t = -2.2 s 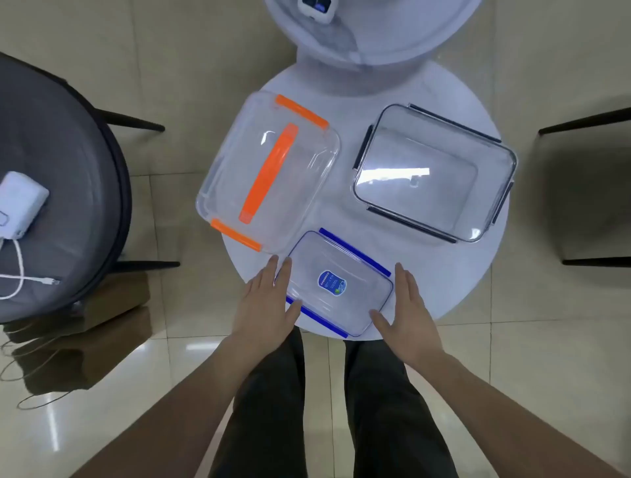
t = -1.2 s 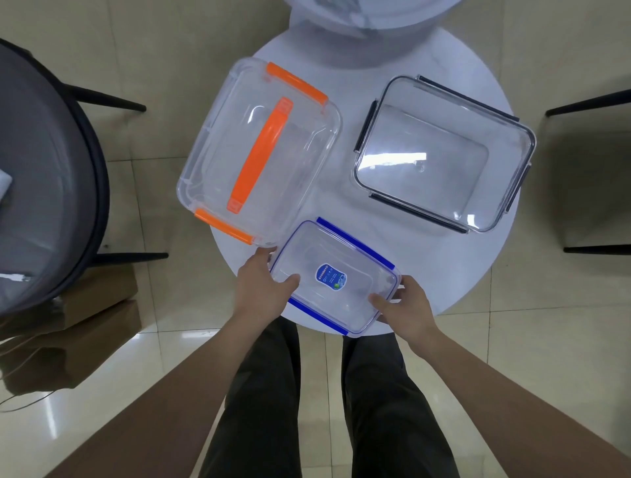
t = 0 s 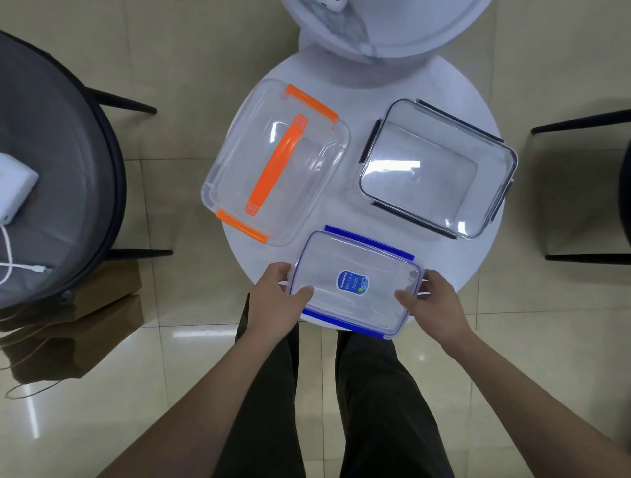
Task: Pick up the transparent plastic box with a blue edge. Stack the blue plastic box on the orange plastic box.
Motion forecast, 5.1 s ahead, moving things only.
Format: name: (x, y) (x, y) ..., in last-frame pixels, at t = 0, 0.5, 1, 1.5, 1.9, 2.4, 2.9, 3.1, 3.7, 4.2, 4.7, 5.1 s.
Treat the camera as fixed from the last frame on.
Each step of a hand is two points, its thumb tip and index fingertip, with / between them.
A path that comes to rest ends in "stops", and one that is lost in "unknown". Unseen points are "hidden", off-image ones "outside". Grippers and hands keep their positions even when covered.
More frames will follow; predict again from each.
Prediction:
clear plastic box with blue clips: (355, 283) (369, 285) (362, 259) (310, 227) (279, 186) (264, 154) (270, 149) (269, 149) (269, 145) (271, 152) stops
left hand: (313, 282)/(290, 266) (312, 283)/(293, 275) (295, 265)/(280, 256) (242, 248)/(232, 243) (218, 219)/(209, 217) (211, 196)/(199, 195) (217, 186)/(201, 179) (185, 142)/(170, 132) (194, 119)/(193, 106) (202, 164)/(196, 154) (204, 164)/(199, 156) (207, 167)/(202, 159)
right hand: (394, 289)/(410, 275) (420, 287)/(432, 271) (426, 253)/(437, 233) (380, 225)/(394, 201) (349, 203)/(354, 185) (340, 166)/(327, 143) (341, 158)/(339, 138) (354, 155)/(368, 150) (353, 167)/(359, 154) (348, 124)/(350, 111) (350, 115)/(352, 102) (350, 114)/(351, 102)

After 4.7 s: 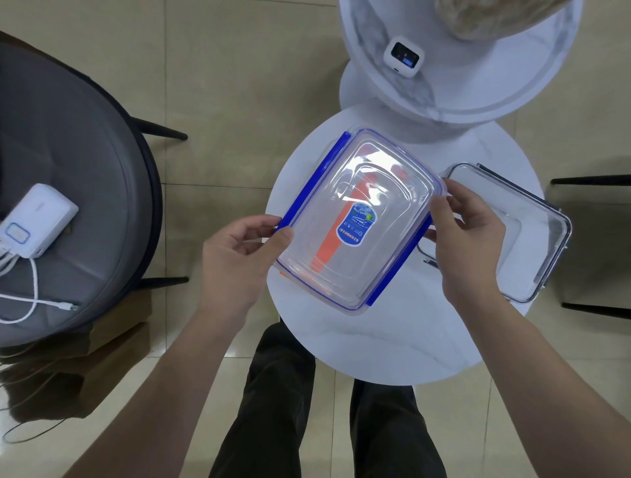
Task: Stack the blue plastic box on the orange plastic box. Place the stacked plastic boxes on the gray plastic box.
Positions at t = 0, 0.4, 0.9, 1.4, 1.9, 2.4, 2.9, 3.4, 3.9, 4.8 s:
clear plastic box with blue clips: (358, 221) (360, 220) (359, 220) (359, 220) (358, 219) (386, 209) (501, 226) (597, 253) (617, 247) (602, 243)
clear plastic box with orange handle: (345, 222) (345, 222) (345, 222) (344, 224) (345, 223) (368, 213) (470, 229) (560, 251) (576, 250) (561, 246)
left hand: (283, 228)/(278, 219) (285, 230)/(279, 220) (283, 236)/(263, 227) (296, 252)/(267, 240) (295, 246)/(264, 232) (315, 248)/(267, 217) (438, 264)/(357, 214) (556, 274)/(455, 215) (607, 257)/(489, 206) (563, 315)/(473, 266)
right hand: (437, 190)/(440, 177) (437, 189)/(440, 177) (433, 180)/(437, 168) (409, 174)/(403, 173) (408, 172)/(411, 167) (461, 161)/(450, 152) (630, 188)/(574, 173) outside outside outside

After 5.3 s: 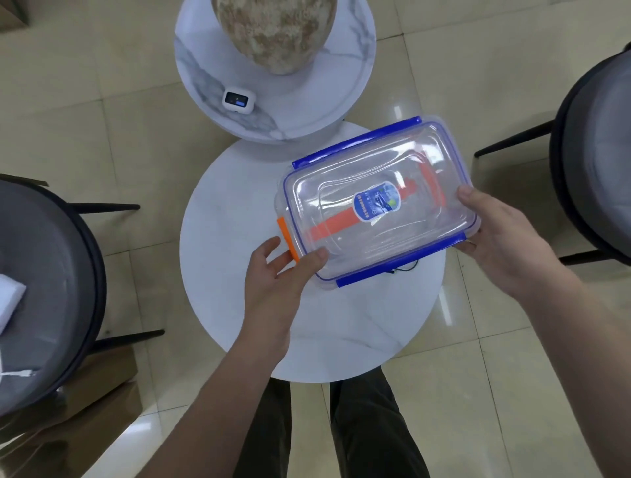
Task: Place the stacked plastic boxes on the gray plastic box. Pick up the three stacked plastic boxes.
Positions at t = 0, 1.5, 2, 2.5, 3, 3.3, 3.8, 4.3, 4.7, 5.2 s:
clear plastic box with blue clips: (378, 201) (394, 185) (389, 182) (385, 182) (385, 183) (385, 182) (386, 180) stops
clear plastic box with orange handle: (362, 210) (378, 199) stops
left hand: (330, 251)/(287, 231) (324, 171)/(287, 164) (314, 184)/(284, 174) (312, 193)/(282, 183) (313, 192)/(280, 181) (312, 192)/(277, 180) (315, 191)/(281, 180) (260, 239)/(265, 237) (291, 267)/(288, 256) (308, 246)/(296, 244)
right hand: (457, 194)/(440, 192) (452, 237)/(439, 238) (459, 224)/(446, 216) (460, 211)/(444, 207) (459, 215)/(441, 211) (462, 216)/(444, 210) (469, 217)/(448, 210) (457, 264)/(458, 258) (411, 283)/(422, 272) (402, 262)/(417, 260)

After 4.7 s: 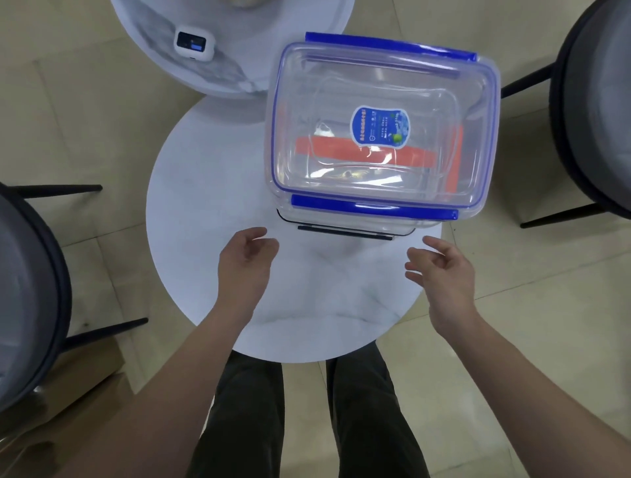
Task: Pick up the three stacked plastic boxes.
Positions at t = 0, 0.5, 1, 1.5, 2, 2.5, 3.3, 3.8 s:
clear plastic box with blue clips: (383, 127) (383, 127) (383, 125) (407, 99) (440, 69) (456, 52) (453, 33) (447, 26)
clear plastic box with orange handle: (367, 153) (367, 153) (366, 153) (383, 128) (407, 102) (420, 94) (415, 80) (413, 75)
clear plastic box with gray clips: (350, 185) (350, 185) (352, 185) (360, 154) (365, 116) (368, 101) (375, 94) (380, 95)
left hand: (275, 242)/(270, 231) (293, 218)/(279, 217) (292, 210)/(278, 211) (295, 183)/(283, 187) (300, 146)/(292, 152) (305, 127)/(299, 131) (307, 111)/(300, 113) (304, 111)/(298, 127)
right hand: (411, 251)/(422, 238) (399, 229)/(414, 225) (400, 228)/(407, 229) (402, 215)/(409, 216) (401, 202)/(403, 208) (398, 200)/(395, 205) (393, 190)/(396, 199) (393, 188)/(402, 196)

